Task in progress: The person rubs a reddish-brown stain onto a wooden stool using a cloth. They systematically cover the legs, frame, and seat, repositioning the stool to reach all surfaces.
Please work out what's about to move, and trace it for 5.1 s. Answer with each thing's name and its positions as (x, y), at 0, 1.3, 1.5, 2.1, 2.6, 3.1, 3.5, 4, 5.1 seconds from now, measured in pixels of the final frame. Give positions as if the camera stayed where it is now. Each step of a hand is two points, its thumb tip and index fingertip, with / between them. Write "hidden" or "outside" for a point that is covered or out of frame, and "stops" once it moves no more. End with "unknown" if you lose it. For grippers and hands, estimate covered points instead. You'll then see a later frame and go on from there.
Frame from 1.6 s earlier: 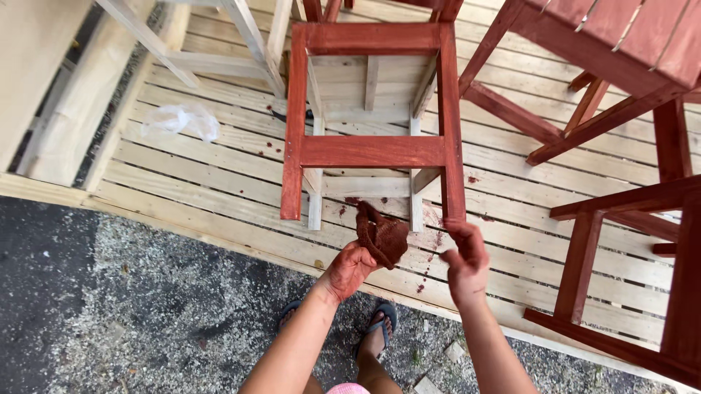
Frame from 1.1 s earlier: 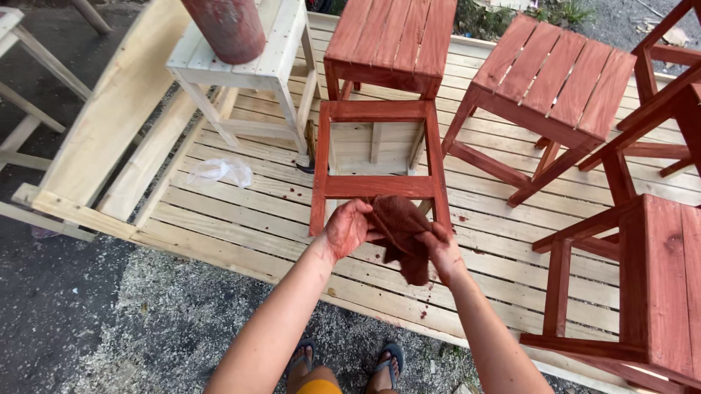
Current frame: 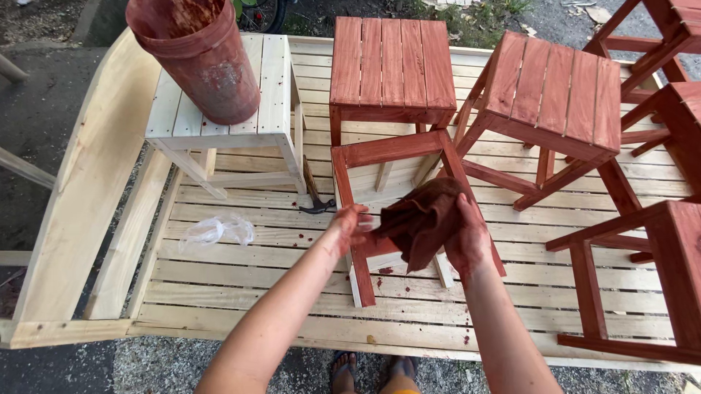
stain-soaked reddish-brown cloth: (421, 222) (364, 204) (373, 211) (365, 209) (366, 204) (364, 202) (367, 212) (362, 207) (373, 203)
left hand: (366, 204)/(373, 209) (346, 190)/(345, 191) (348, 192)/(346, 193) (348, 197)/(343, 199) (349, 200)/(344, 201) (349, 200)/(344, 201) (349, 199)/(344, 200) (345, 202)/(343, 203) (343, 206)/(342, 205)
right hand: (462, 198)/(450, 188) (360, 189)/(358, 192) (373, 196)/(368, 202) (362, 190)/(357, 195) (366, 187)/(365, 190) (367, 195)/(363, 196) (357, 196)/(353, 199) (366, 198)/(361, 201) (395, 186)/(396, 187)

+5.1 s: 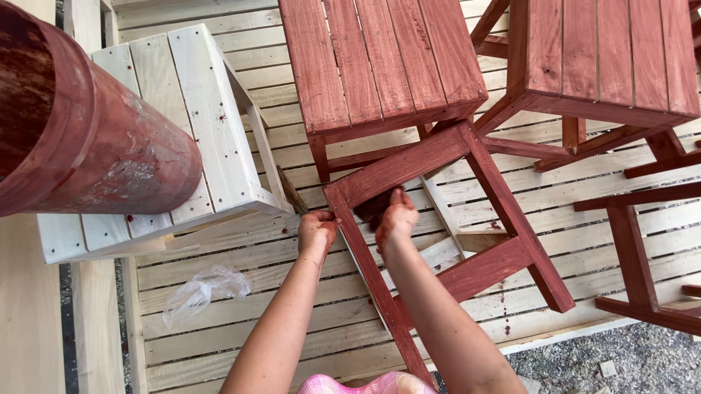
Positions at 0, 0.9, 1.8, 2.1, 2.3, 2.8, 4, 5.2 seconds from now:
stain-soaked reddish-brown cloth: (375, 209) (402, 220) (431, 222) (477, 161) (476, 127) (389, 178) (351, 188) (413, 161)
left hand: (339, 220)/(336, 217) (369, 200)/(384, 200) (440, 209)/(406, 200) (346, 196)/(335, 193) (319, 211)/(320, 210) (309, 217)/(334, 226) (303, 224)/(346, 224) (295, 209)/(334, 213)
right hand: (399, 183)/(398, 180) (435, 201)/(417, 202) (457, 223)/(425, 202) (478, 169)/(503, 144) (463, 143)/(487, 113) (383, 203)/(390, 182) (351, 212)/(345, 177) (401, 190)/(402, 156)

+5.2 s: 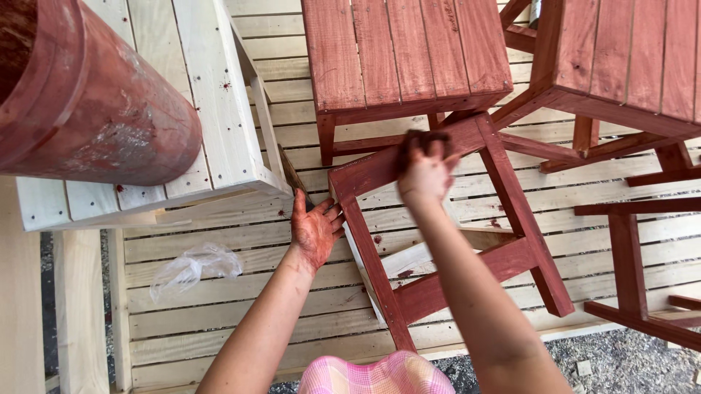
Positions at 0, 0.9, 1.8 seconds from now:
stain-soaked reddish-brown cloth: (422, 150) (494, 126) (359, 212)
left hand: (296, 191)/(335, 198) (270, 193)/(299, 193) (268, 203)/(299, 199)
right hand: (407, 179)/(411, 144) (484, 150)/(496, 118) (363, 244)/(342, 213)

